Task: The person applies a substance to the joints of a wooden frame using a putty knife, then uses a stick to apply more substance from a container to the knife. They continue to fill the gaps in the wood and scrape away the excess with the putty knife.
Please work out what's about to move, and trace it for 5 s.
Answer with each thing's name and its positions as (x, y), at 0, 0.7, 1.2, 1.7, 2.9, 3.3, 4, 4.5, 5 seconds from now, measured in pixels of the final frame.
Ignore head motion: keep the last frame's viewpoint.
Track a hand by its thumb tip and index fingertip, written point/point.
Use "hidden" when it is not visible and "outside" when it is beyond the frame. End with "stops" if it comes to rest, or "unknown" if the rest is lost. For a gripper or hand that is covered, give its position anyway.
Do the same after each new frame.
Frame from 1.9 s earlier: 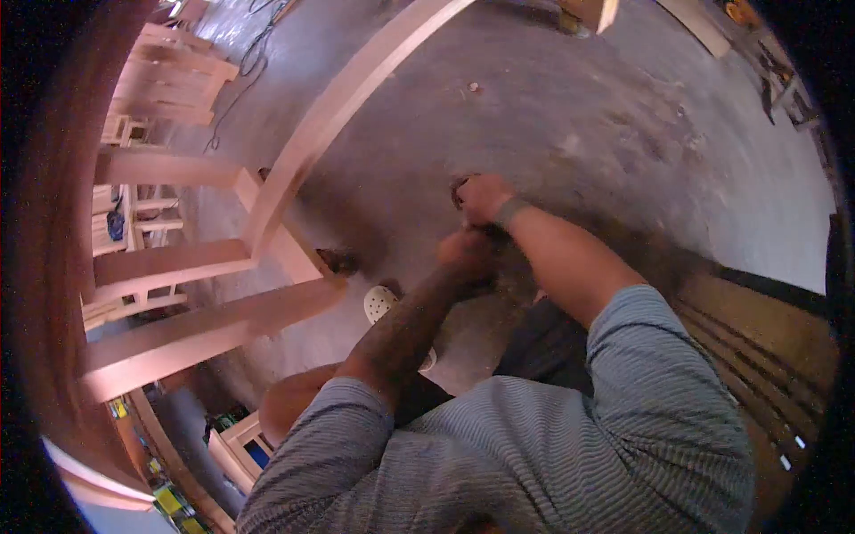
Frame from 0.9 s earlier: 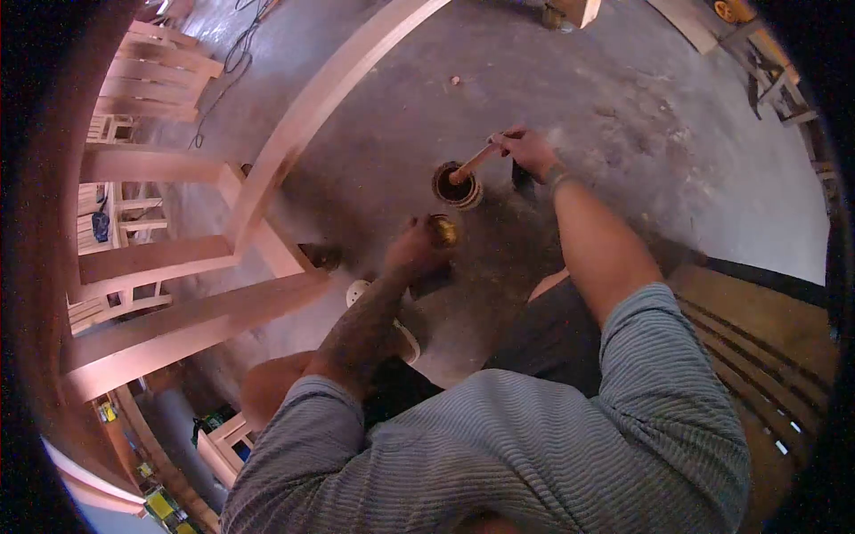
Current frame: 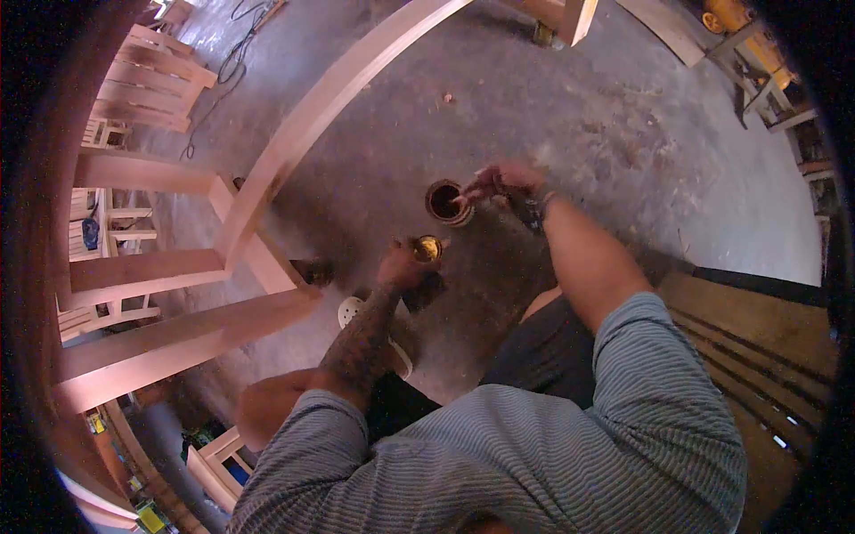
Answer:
round gold can lid: (426, 248) (421, 247) (422, 243) (417, 237) (415, 225) (413, 228) (450, 197) stops
flat wooden stick: (473, 194) (469, 200) (469, 197) (467, 206) (470, 205) (459, 202) (475, 171) (482, 117) (479, 114)
dark rectangular putty scraper: (423, 291) (420, 288) (420, 286) (419, 283) (418, 270) (417, 275) (435, 246) (444, 155) (458, 150)
dark rectangular putty scraper: (525, 211) (522, 224) (526, 229) (527, 229) (525, 235) (520, 237) (541, 222) (558, 212) (565, 215)
left hand: (438, 265)/(413, 241) (432, 262)/(409, 239) (436, 258)/(412, 246) (431, 255)/(404, 233) (430, 240)/(401, 212) (428, 241)/(400, 213) (453, 221)/(433, 183) (436, 144)/(454, 138) (434, 140)/(457, 145)
right hand: (484, 189)/(474, 185) (487, 213)/(494, 206) (491, 221)/(492, 208) (494, 221)/(484, 204) (489, 222)/(488, 210) (480, 217)/(480, 211) (493, 194)/(497, 183) (500, 149)/(494, 143) (505, 141)/(490, 117)

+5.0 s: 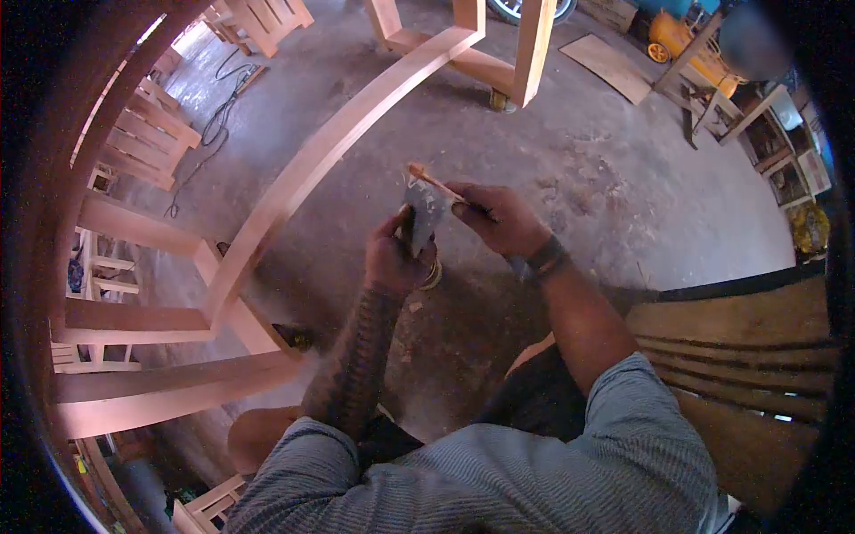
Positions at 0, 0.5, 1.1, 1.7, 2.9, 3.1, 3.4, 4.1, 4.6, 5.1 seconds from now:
flat wooden stick: (438, 186) (453, 160) (392, 242) (320, 200) (327, 154) (299, 212) (367, 231) (385, 156) (472, 176) (516, 133)
dark rectangular putty scraper: (422, 218) (424, 201) (363, 235) (329, 238) (319, 307) (342, 287) (353, 283) (369, 265) (383, 236) (334, 234)
dark rectangular putty scraper: (517, 264) hidden hidden hidden hidden hidden (733, 411) (686, 399) (677, 332) (700, 347)
left hand: (402, 211)/(422, 214) (383, 183)/(433, 161) (309, 227)/(366, 163) (272, 245)/(341, 149) (267, 305)/(318, 189) (290, 284)/(342, 175) (292, 268)/(347, 164) (306, 253)/(379, 159) (314, 217)/(404, 138) (273, 235)/(328, 131)
right hand: (461, 207)/(448, 187) (496, 196)/(469, 151) (526, 226)/(431, 167) (429, 196)/(358, 130) (503, 182)/(369, 59) (439, 272)/(347, 157) (456, 283)/(436, 234) (472, 214)/(435, 152) (533, 200)/(498, 151) (577, 195)/(542, 133)

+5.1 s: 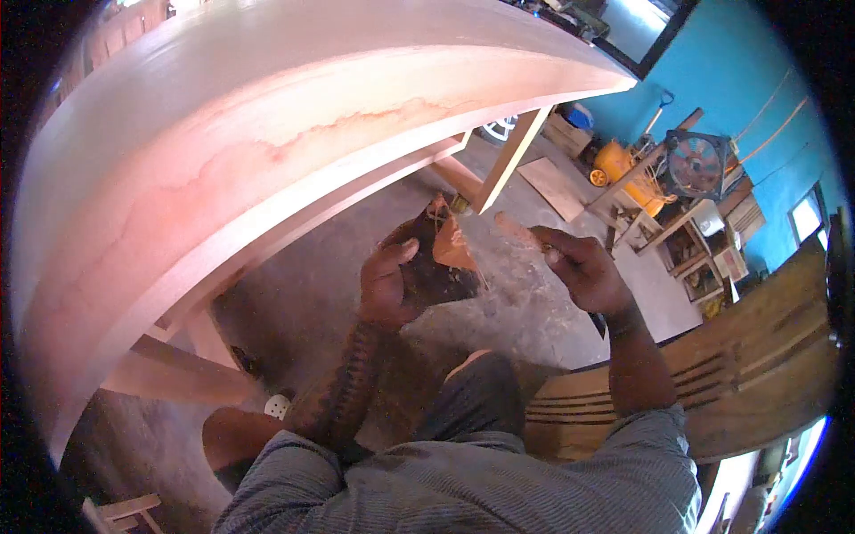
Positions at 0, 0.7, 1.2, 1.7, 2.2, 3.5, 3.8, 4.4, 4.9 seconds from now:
yellow and black filler can: (359, 332) (359, 332) (359, 332) (359, 332) (359, 332) (359, 332) (359, 332) (359, 332) (452, 298)
flat wooden stick: (521, 234) (501, 261) (501, 257) (497, 234) (507, 256) (500, 259) (496, 268) (375, 296) (410, 286)
dark rectangular putty scraper: (437, 256) (455, 261) (461, 261) (462, 260) (433, 240) (445, 265) (435, 270) (349, 250) (384, 264)
dark rectangular putty scraper: (597, 323) (578, 338) (562, 350) (534, 342) hidden (571, 342) hidden hidden hidden
left hand: (407, 245)/(443, 206) (429, 243)/(463, 215) (433, 246)/(462, 221) (435, 241)/(467, 230) (404, 227)/(437, 211) (424, 242)/(459, 222) (407, 251)/(446, 235) (348, 248)/(350, 243) (369, 262)/(379, 258)
right hand: (543, 260)/(529, 235) (529, 286)/(516, 264) (518, 285)/(509, 264) (505, 271)/(502, 247) (518, 289)/(510, 260) (513, 294)/(506, 254) (520, 298)/(510, 260) (368, 318)/(371, 295) (396, 321)/(397, 292)

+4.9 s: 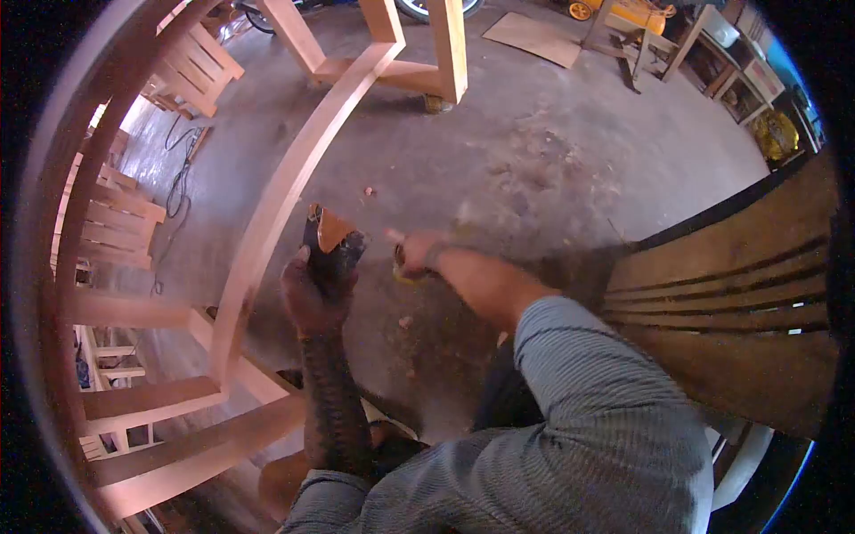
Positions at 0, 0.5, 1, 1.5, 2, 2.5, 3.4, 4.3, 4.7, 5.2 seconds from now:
yellow and black filler can: (406, 267) (553, 235) (568, 236) stops
flat wooden stick: (395, 236) (559, 199) (583, 206) (586, 222) stops
dark rectangular putty scraper: (333, 244) (365, 274) (391, 268) (479, 319) (390, 300) (351, 256) (343, 274) (337, 259) (340, 243) (354, 218)
dark rectangular putty scraper: hidden (574, 257) (596, 255) (463, 243) (428, 265) (402, 217) (385, 283) (378, 245) (425, 223) (411, 246)
left hand: (311, 257)/(327, 239) (358, 276)/(360, 254) (371, 262)/(384, 241) (459, 308)/(471, 291) (357, 287)/(383, 267) (323, 260)/(339, 227) (324, 270)/(330, 266) (314, 271)/(326, 238) (311, 251)/(320, 234) (328, 225)/(327, 213)
right hand: (407, 275)/(396, 240) (547, 225)/(563, 208) (566, 213)/(584, 190) (434, 192)/(438, 182) (423, 263)/(404, 248) (405, 221)/(390, 211) (398, 282)/(371, 280) (405, 251)/(370, 240) (449, 235)/(410, 220) (446, 259)/(401, 240)

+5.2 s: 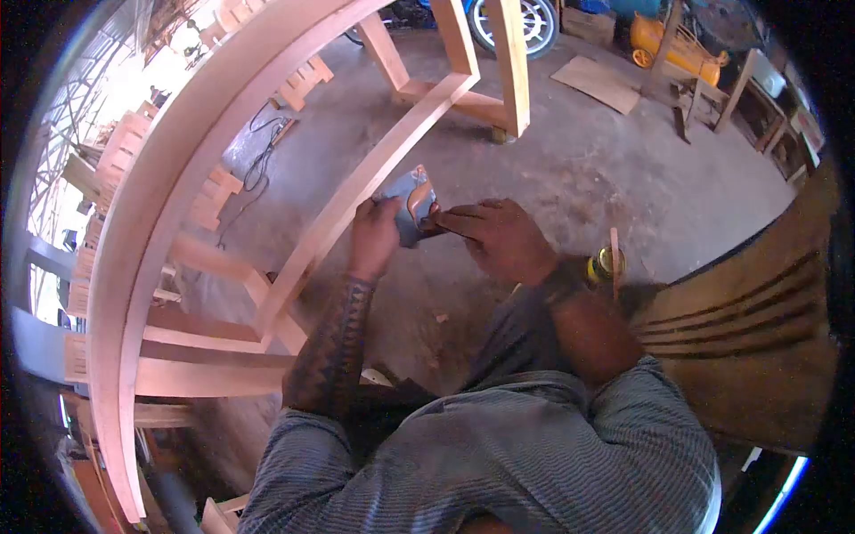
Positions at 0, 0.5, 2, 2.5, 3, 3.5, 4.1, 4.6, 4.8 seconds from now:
dark rectangular putty scraper: (414, 206) (430, 172) (340, 204) (341, 205) (348, 194) (345, 200) stops
dark rectangular putty scraper: (449, 224) (493, 240) (456, 115) (446, 111) (439, 111) (458, 111) (441, 128) (412, 165) (447, 143)
left hand: (395, 206)/(395, 199) (413, 173)/(416, 164) (329, 189)/(336, 195) (331, 190)/(337, 197) (338, 180)/(348, 185) (333, 185)/(342, 192) stops
right hand: (472, 239)/(442, 218) (506, 247)/(487, 234) (449, 119)/(454, 118) (440, 117)/(445, 109) (430, 125)/(437, 126) (455, 112)/(458, 104) (439, 133)/(436, 118) (414, 167)/(412, 153) (446, 143)/(445, 140)

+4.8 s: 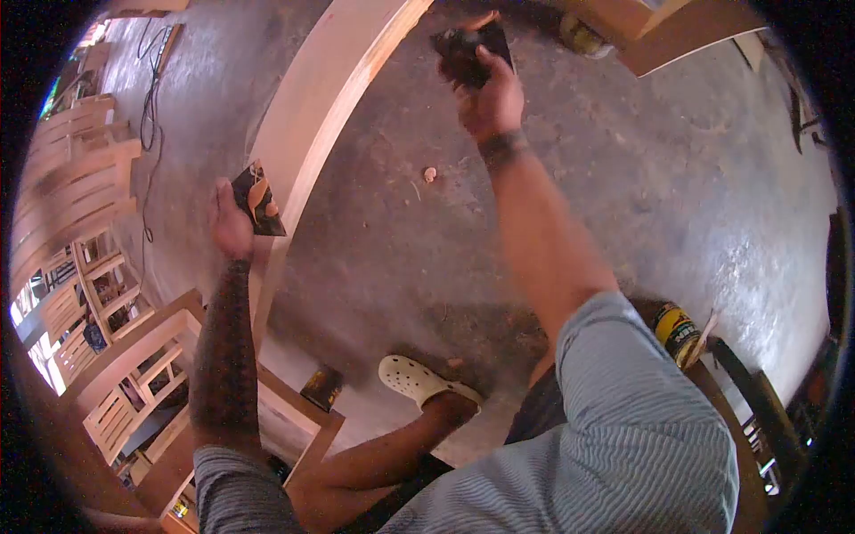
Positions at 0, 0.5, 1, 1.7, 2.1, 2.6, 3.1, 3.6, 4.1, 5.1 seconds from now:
dark rectangular putty scraper: (258, 202) (259, 201) (259, 200) (259, 199) (251, 193) (252, 190) (257, 190) (257, 188) (256, 196) (239, 290)
dark rectangular putty scraper: (472, 51) (416, 94) (417, 33) (362, 106) (335, 150) (418, 139) (355, 163) (364, 175) (327, 170) (320, 281)
left hand: (226, 185)/(239, 182) (225, 184)/(238, 180) (225, 184)/(239, 179) (223, 182)/(244, 179) (214, 190)/(220, 185) (217, 188)/(215, 185) (222, 184)/(218, 185) (216, 182)/(223, 182) (216, 206)/(216, 202) (234, 292)/(217, 295)
right hand: (472, 54)/(465, 40) (433, 88)/(420, 78) (420, 14)/(409, 12) (476, 0)/outside (344, 164)/(335, 120) (424, 143)/(416, 126) (358, 166)/(350, 149) (363, 182)/(361, 164) (314, 191)/(327, 169) (326, 303)/(324, 286)

